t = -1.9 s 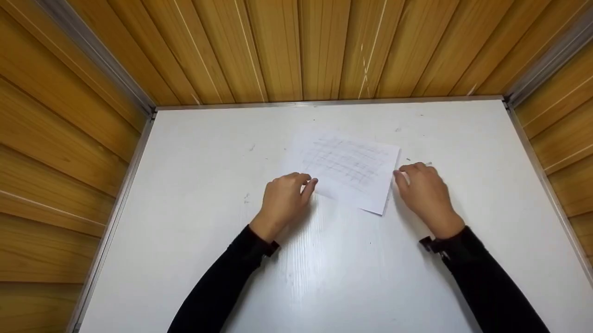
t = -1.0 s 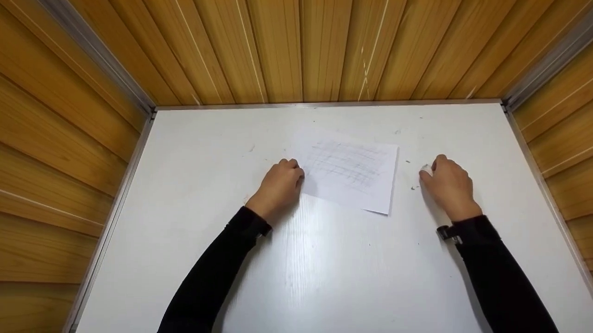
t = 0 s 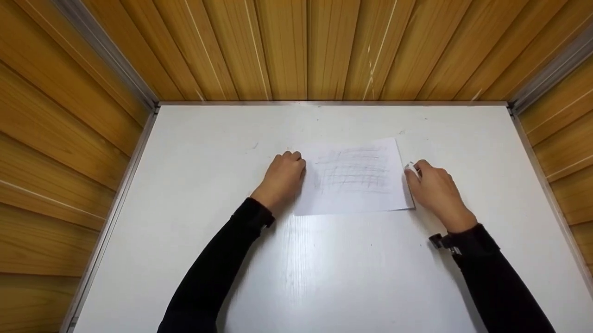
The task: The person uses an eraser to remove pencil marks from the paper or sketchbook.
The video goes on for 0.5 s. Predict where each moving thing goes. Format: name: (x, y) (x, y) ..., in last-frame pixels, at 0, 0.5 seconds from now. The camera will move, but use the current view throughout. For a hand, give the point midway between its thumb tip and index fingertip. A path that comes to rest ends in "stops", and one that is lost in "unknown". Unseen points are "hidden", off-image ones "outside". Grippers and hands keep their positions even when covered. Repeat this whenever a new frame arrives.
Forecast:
white paper with pencil marks: (351, 177) (351, 189)
small white eraser: (412, 168) (400, 176)
right hand: (414, 175) (400, 182)

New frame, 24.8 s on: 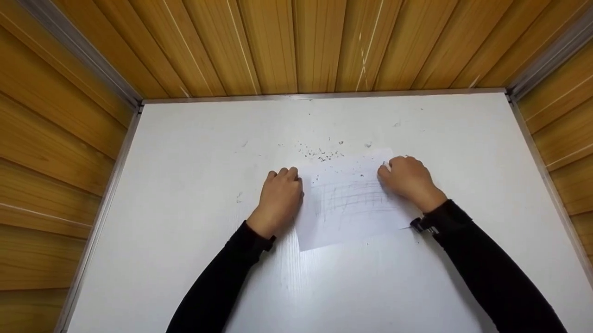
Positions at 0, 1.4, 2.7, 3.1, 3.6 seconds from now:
white paper with pencil marks: (350, 200) (351, 199) (351, 199) (347, 213) (351, 199)
small white eraser: (386, 165) (391, 172) (390, 171) (319, 181) (357, 174)
right hand: (391, 176) (395, 184) (394, 183) (330, 192) (364, 184)

